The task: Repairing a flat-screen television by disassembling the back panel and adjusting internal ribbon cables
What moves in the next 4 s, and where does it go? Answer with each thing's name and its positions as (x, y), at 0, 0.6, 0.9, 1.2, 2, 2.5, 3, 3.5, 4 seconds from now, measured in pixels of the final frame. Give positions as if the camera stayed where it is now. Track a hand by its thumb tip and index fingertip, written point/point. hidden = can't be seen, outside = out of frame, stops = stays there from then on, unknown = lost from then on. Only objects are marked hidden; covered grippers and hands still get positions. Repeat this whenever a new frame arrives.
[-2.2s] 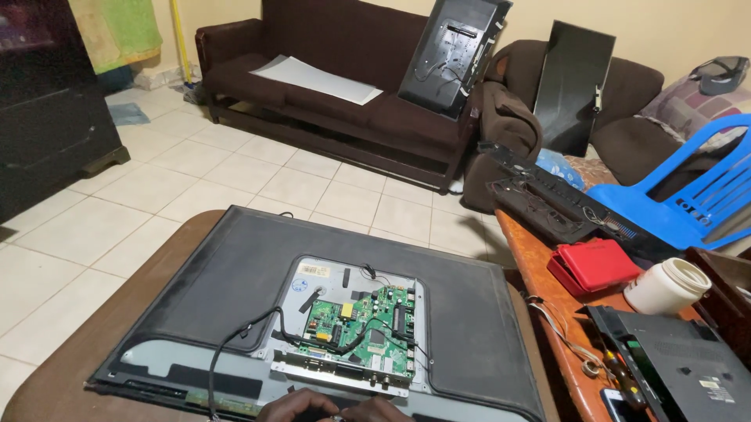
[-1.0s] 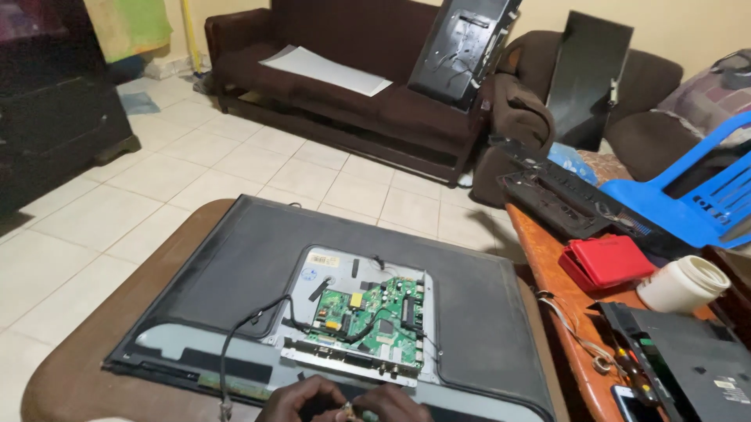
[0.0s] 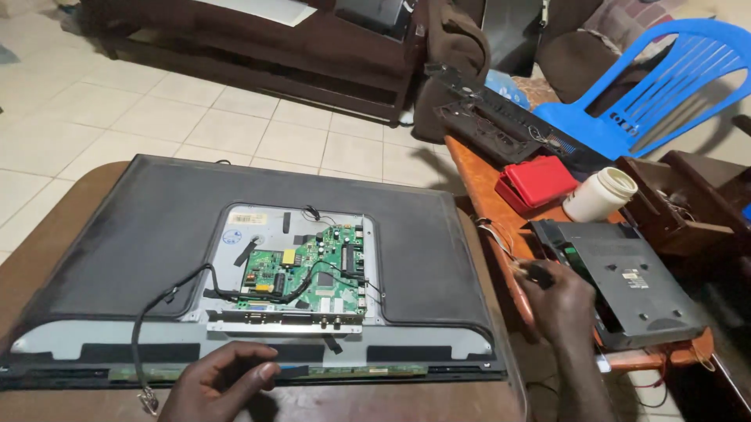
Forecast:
black-handled screwdriver: (534, 272) (546, 287) (525, 275) (403, 297) (396, 303) (369, 323) (352, 348) (350, 344) (345, 349)
black cable with white connector: (147, 308) (147, 308) (147, 308) (174, 292) (120, 270) (106, 292) (98, 262) (116, 258) (155, 263)
left hand: (268, 366)/(276, 360) (266, 374)/(270, 370) (217, 337)/(218, 327) (160, 306)/(146, 288) (77, 290)/(71, 269) outside/(32, 307) (23, 301)/(20, 265) (81, 287)/(97, 265) (118, 313)/(123, 292)
right hand: (517, 275)/(526, 264) (531, 295)/(548, 295) (504, 276)/(516, 275) (387, 305)/(391, 292) (387, 308)/(384, 298) (371, 328)/(360, 304) (363, 361)/(340, 300) (363, 360)/(339, 305) (361, 367)/(337, 305)

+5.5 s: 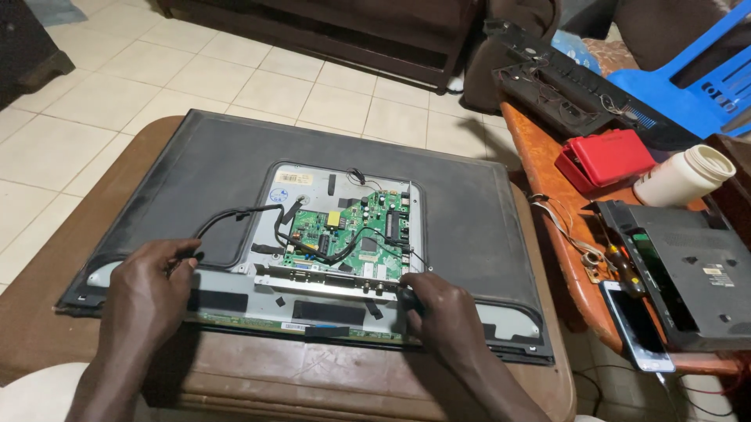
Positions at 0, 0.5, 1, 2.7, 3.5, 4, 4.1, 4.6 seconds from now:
black plastic TV back cover: (689, 272) (689, 272) (696, 272) (739, 253) (589, 156) (347, 248) (341, 249) (327, 261)
black-handled screwdriver: (406, 299) (458, 271) hidden hidden (658, 299) (501, 303) (495, 305) (486, 291)
black cable with white connector: (217, 217) (215, 217) (211, 222) (203, 222) (213, 215) (95, 263) (92, 262) (77, 261)
left hand: (187, 264)/(198, 245) (190, 273)/(199, 249) (191, 276)/(194, 257) (195, 266)/(195, 276) (181, 255)/(186, 246) (202, 259)/(218, 242) (195, 247)/(217, 244) (203, 253)/(220, 262)
right hand: (416, 311)/(403, 282) (453, 270)/(459, 264) (733, 316)/outside (741, 312)/(742, 320) (634, 273)/(622, 242) (473, 301)/(494, 310) (467, 302)/(488, 312) (461, 295)/(479, 299)

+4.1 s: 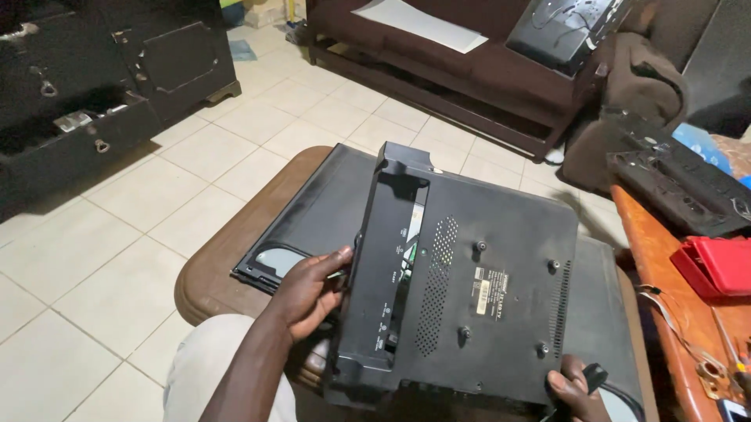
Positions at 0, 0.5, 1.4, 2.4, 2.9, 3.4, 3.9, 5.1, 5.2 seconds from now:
black plastic TV back cover: (465, 285) (460, 289) (423, 270) (430, 245) outside outside outside outside outside
black-handled screwdriver: (587, 382) (582, 362) (578, 269) (527, 397) outside hidden hidden outside outside
black cable with white connector: (282, 246) (287, 243) hidden hidden (365, 254) (361, 246) (348, 237) (355, 239) (355, 241)
left hand: (348, 254)/(360, 256) (362, 259)/(369, 270) (375, 279)/(383, 283) (404, 300)/(403, 280) (381, 284)/(379, 270) (357, 276)/(356, 270) (330, 264)/(328, 250) (332, 258)/(331, 246) (332, 259)/(331, 247)
right hand: (556, 370)/(577, 387) (555, 359)/(573, 369) (556, 255)/(560, 275) (480, 350)/(512, 391) (730, 414)/outside outside outside outside outside

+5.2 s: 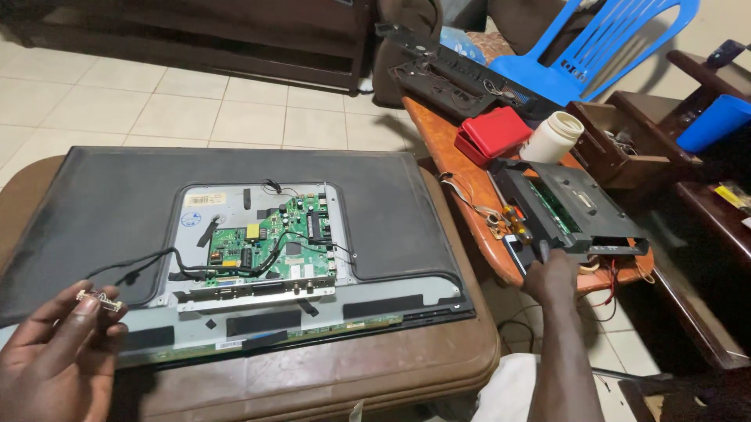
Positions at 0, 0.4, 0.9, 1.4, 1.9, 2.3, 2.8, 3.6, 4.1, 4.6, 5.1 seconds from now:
black-handled screwdriver: (542, 250) (526, 254) (526, 262) stops
black cable with white connector: (122, 264) (123, 259) (147, 293) (193, 311) (156, 344) stops
long narrow green circuit board: (256, 342) (256, 342) (256, 342) (256, 342) (243, 341) (260, 349) (264, 346) (274, 350) (274, 343) (273, 335) (272, 329)
left hand: (92, 302)/(86, 288) (104, 300)/(97, 287) (224, 313)/(228, 297) (231, 350)/(247, 327) (91, 367)/(118, 361) (113, 368)/(106, 387) (123, 376)/(111, 375) (124, 370)/(117, 371) (119, 359)/(121, 372) (122, 357)/(116, 349) (113, 362)/(119, 349)
right hand: (538, 264)/(547, 261) (533, 270)/(538, 264) (430, 261)/(429, 258) (294, 312)/(294, 292) (281, 345)/(272, 326) (281, 374)/(267, 350) (280, 359)/(275, 353) (337, 345)/(339, 342) (378, 330)/(378, 329) (374, 320)/(374, 320) (344, 322)/(342, 320)

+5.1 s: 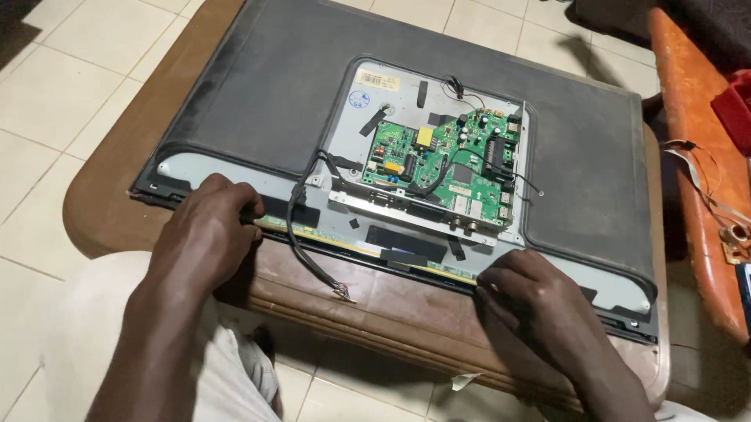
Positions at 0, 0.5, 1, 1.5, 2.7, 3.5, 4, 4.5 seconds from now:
left hand: (252, 231)/(258, 219) (243, 221)/(258, 217) (173, 179)/(171, 173) (125, 177)/(140, 187) (158, 166)/(148, 174) (315, 205)/(281, 165) (320, 215)/(281, 163) (383, 279)/(399, 259)
right hand: (484, 288)/(480, 285) (481, 287)/(478, 286) (486, 293)/(484, 290) (539, 267)/(548, 251) (632, 250)/(638, 252) (630, 303)/(658, 282) (628, 300)/(654, 291) (503, 312)/(505, 285)

